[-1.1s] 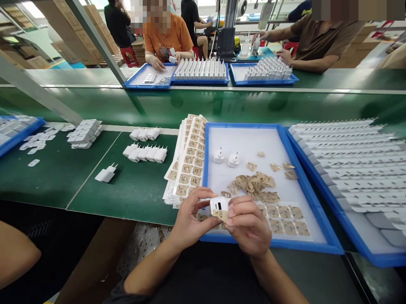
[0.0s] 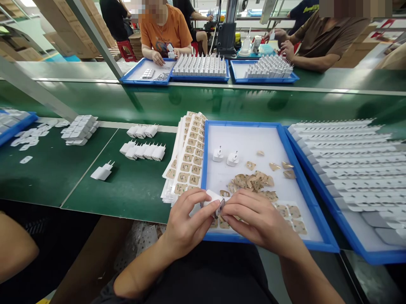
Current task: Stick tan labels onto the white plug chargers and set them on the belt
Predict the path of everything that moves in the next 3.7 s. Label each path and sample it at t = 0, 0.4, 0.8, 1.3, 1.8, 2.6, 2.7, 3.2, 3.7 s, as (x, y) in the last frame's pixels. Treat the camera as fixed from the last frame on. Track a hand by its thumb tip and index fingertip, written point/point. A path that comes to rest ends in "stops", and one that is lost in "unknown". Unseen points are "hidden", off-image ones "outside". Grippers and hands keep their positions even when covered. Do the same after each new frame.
white plug charger: (214, 201) (212, 200) (206, 199) (203, 198) (208, 199) (223, 211) (223, 211) (222, 215) (222, 211)
tan label: (221, 208) (223, 210) (211, 202) (204, 201) (210, 200) (227, 212) (227, 212) (224, 217) (223, 211)
left hand: (207, 207)/(219, 203) (205, 205)/(216, 203) (200, 202)/(204, 194) (202, 201)/(201, 188) (208, 203)/(206, 187) (221, 215)/(222, 202) (222, 216)/(223, 203) (224, 219)/(224, 208) (218, 215)/(214, 206)
right hand: (226, 216)/(223, 218) (236, 207)/(235, 211) (259, 182)/(259, 187) (270, 176)/(264, 170) (293, 187)/(285, 176) (227, 220)/(231, 211) (224, 222)/(229, 209) (225, 212)/(229, 213) (221, 213)/(223, 196)

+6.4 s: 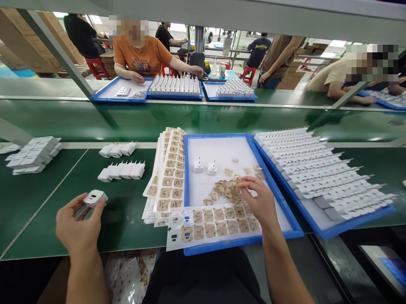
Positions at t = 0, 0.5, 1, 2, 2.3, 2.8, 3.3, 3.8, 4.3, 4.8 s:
white plug charger: (95, 199) (92, 192) (64, 201) (70, 199) stops
white plug charger: (199, 166) (199, 166) (199, 166) (199, 166) (199, 166) (199, 166) (200, 169) (200, 188) (195, 184) (196, 187)
sheet of tan labels: (216, 225) (216, 225) (216, 225) (225, 224) (225, 222) (225, 220) (232, 231) stops
tan label: hidden hidden hidden hidden hidden (205, 217) (210, 224) (210, 218) (216, 205) hidden
left hand: (108, 198)/(87, 192) (97, 192)/(79, 188) (75, 200)/(64, 189) (138, 209)/(136, 217) (183, 227)/(182, 233) (180, 225)/(170, 237) (197, 174)/(205, 161) (198, 192)/(197, 183) (197, 184)/(195, 180) (191, 168)/(186, 163)

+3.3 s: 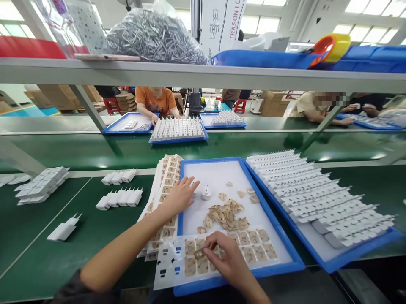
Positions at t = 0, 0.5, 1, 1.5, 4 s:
white plug charger: (192, 193) (192, 213) (187, 209) stops
tan label: (200, 253) (201, 246) (207, 231) hidden hidden
left hand: (190, 198)/(197, 185) (190, 217)/(189, 208) (189, 209)/(188, 204) (182, 192)/(179, 188) (173, 158)/(174, 157)
right hand: (206, 248)/(205, 251) (204, 249)/(200, 251) (213, 239)/(205, 230) (268, 207)/(261, 202) unknown

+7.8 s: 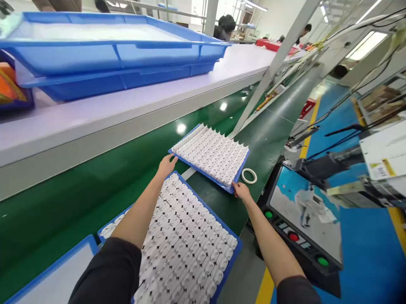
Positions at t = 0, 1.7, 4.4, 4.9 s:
blue tray full of white chargers: (209, 155) (222, 165) (213, 181) (213, 181)
left hand: (176, 157)/(174, 155) (222, 206)/(223, 199) unknown
right hand: (232, 183)/(234, 182) (235, 187)/(237, 186) outside unknown

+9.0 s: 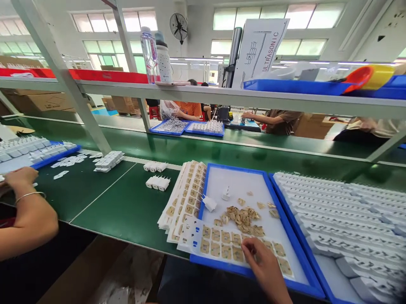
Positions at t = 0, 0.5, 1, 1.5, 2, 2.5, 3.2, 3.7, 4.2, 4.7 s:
white plug charger: (209, 203) (209, 203) (209, 203) (212, 204) (210, 236) (216, 237) (218, 238) (218, 238) (218, 237) (217, 232)
tan label: hidden hidden hidden hidden (238, 243) (223, 239) (220, 240) (220, 240) (218, 239) (217, 234)
right hand: (242, 246)/(241, 249) (241, 247)/(240, 249) (243, 245)/(241, 247) (244, 245)/(242, 246) (243, 240)/(243, 243) (228, 235)/(227, 236) (227, 235)/(226, 236) (227, 236)/(226, 237) (225, 235)/(225, 237) (219, 239)/(219, 225)

